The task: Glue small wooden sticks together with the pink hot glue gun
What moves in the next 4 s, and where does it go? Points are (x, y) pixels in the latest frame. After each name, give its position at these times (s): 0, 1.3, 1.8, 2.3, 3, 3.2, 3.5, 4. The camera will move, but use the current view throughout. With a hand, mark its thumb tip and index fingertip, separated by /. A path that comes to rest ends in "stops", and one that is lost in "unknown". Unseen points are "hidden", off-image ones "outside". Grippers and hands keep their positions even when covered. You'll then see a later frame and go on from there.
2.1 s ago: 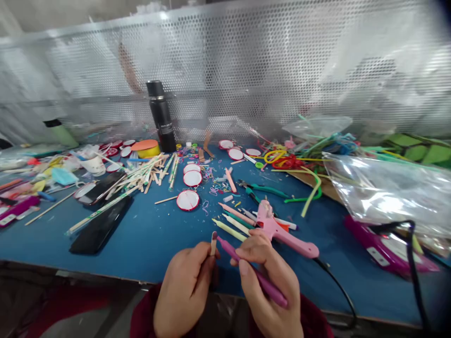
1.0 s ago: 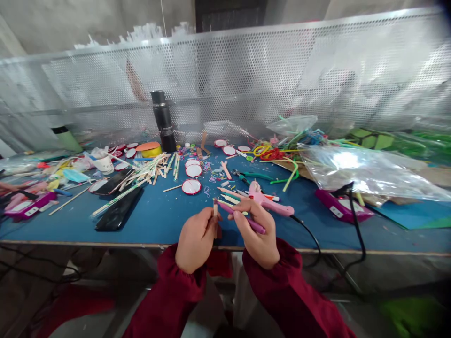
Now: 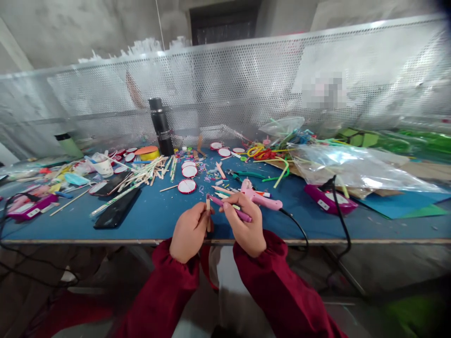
left hand: (210, 209)/(213, 217) (212, 210)/(207, 229) (211, 210)/(207, 229) (211, 210)/(208, 228) (210, 211)/(208, 228) (210, 211)/(208, 228) (210, 211)/(209, 227) (208, 204)/(207, 222)
right hand: (227, 202)/(223, 208) (230, 205)/(228, 212) (231, 204)/(228, 213) (231, 205)/(228, 213) (232, 205)/(230, 212) (231, 205)/(229, 212) (232, 204)/(228, 209) (209, 214)/(217, 218)

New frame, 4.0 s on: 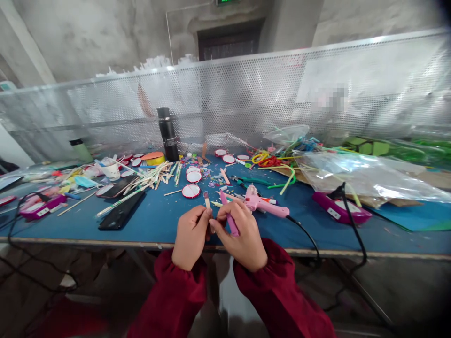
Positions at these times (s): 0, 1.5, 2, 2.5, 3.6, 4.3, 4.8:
right hand: (211, 217)/(219, 221) (213, 216)/(221, 217) (215, 215)/(221, 216) (217, 214)/(224, 217) (234, 208)/(220, 197) (223, 204)/(220, 201) (223, 206)/(224, 208)

